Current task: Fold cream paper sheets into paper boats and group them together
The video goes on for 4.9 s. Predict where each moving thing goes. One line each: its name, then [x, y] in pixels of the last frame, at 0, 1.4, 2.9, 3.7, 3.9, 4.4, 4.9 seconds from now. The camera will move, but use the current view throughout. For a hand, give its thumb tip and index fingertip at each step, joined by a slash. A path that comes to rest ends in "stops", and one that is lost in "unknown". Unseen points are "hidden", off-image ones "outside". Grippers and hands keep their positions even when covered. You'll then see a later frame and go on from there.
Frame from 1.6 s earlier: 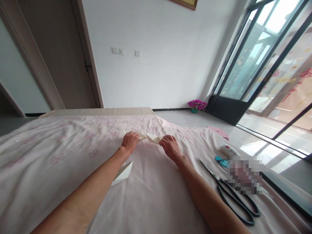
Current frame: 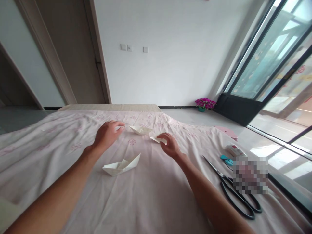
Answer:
cream paper boat: [159, 140] [158, 140] [158, 140] [161, 138] [165, 134] [162, 135] [159, 137]
left hand: [123, 128]/[124, 127] [111, 178]/[114, 167] [112, 178]/[114, 167] [110, 177]/[115, 173] stops
right hand: [163, 144]/[157, 139] [127, 175]/[130, 175] [131, 174]/[130, 155] [167, 142]/[166, 142] [167, 138]/[166, 139] [168, 139]/[166, 139] [165, 139]/[164, 140]

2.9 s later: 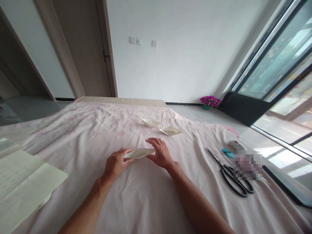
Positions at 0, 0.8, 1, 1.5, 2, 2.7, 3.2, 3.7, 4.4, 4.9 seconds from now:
cream paper boat: [171, 131] [171, 131] [174, 127] [171, 128] [169, 130] [169, 130] [170, 131] [168, 131] [172, 133] [166, 136]
right hand: [147, 157]/[146, 142] [176, 134]/[174, 135] [176, 131]/[175, 132] [176, 132]/[175, 132] [174, 132]/[173, 132] [174, 133]/[172, 129] [161, 141]/[156, 139] [174, 137]/[169, 134] [175, 134]/[174, 131] [184, 136]/[175, 131]

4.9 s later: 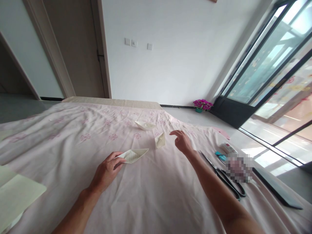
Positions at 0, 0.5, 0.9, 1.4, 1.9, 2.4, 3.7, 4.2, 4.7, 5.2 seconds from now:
cream paper boat: [160, 140] [156, 141] [159, 131] [161, 133] [161, 132] [161, 132] [160, 136] stops
cream paper boat: [133, 155] [133, 155] [133, 156] [133, 156] [132, 156] [133, 155] [125, 181] [115, 171] [116, 166] [110, 168]
left hand: [122, 163]/[125, 161] [121, 163]/[126, 161] [121, 163]/[126, 161] [121, 163]/[126, 161] [121, 163]/[126, 161] [121, 163]/[126, 161] [116, 177]/[119, 166] [115, 176]/[118, 168] [115, 174]/[110, 166] [112, 172]/[110, 174]
right hand: [179, 139]/[170, 134] [165, 136]/[157, 134] [166, 136]/[165, 136] [166, 137]/[166, 138] [165, 137]/[165, 138] [165, 138]/[164, 136] [114, 184]/[113, 179] [129, 165]/[129, 166] [117, 177]/[120, 181] [113, 178]/[114, 183]

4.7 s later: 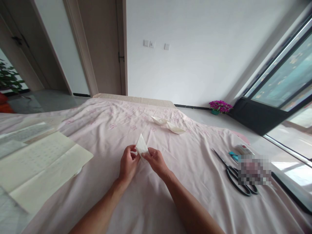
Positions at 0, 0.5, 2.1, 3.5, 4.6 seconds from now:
cream paper boat: [141, 147] [137, 148] [141, 154] [139, 152] [144, 154]
left hand: [140, 153]/[136, 147] [138, 151]/[136, 153] [140, 154]/[142, 150] unknown
right hand: [143, 154]/[144, 158] [140, 154]/[140, 159] [147, 150]/[145, 154] [147, 151]/[143, 149] [150, 161]/[151, 160]

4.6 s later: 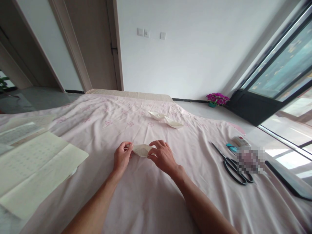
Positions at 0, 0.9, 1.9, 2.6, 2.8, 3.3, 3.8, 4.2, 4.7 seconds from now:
cream paper boat: [142, 150] [157, 130] [159, 121] [160, 121] [160, 122] [141, 137] [141, 141] [139, 141] [157, 122]
left hand: [133, 144]/[133, 145] [125, 141]/[128, 141] [129, 142]/[130, 142] [130, 142]/[131, 142] [131, 143]/[131, 143] [140, 148]/[137, 138] [134, 145]/[134, 143] [133, 144]/[132, 143] [133, 144]/[130, 140]
right hand: [148, 157]/[149, 156] [169, 135]/[165, 135] [168, 124]/[166, 123] [168, 124]/[166, 124] [167, 126]/[165, 127] [142, 142]/[137, 142] [155, 140]/[151, 134] [153, 140]/[152, 140] [167, 123]/[165, 124]

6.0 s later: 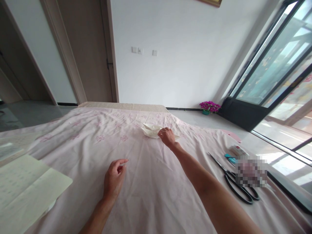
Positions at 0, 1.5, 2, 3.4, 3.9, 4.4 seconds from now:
thin creased paper sheet: hidden outside outside hidden [74, 191] [129, 189]
left hand: [124, 165]/[127, 161] [125, 173]/[130, 168] [60, 199]/[62, 179] unknown
right hand: [159, 135]/[159, 135] [145, 180]/[143, 169] [146, 179]/[143, 169] [146, 178]/[144, 169] [147, 179]/[144, 170] [150, 177]/[151, 171]

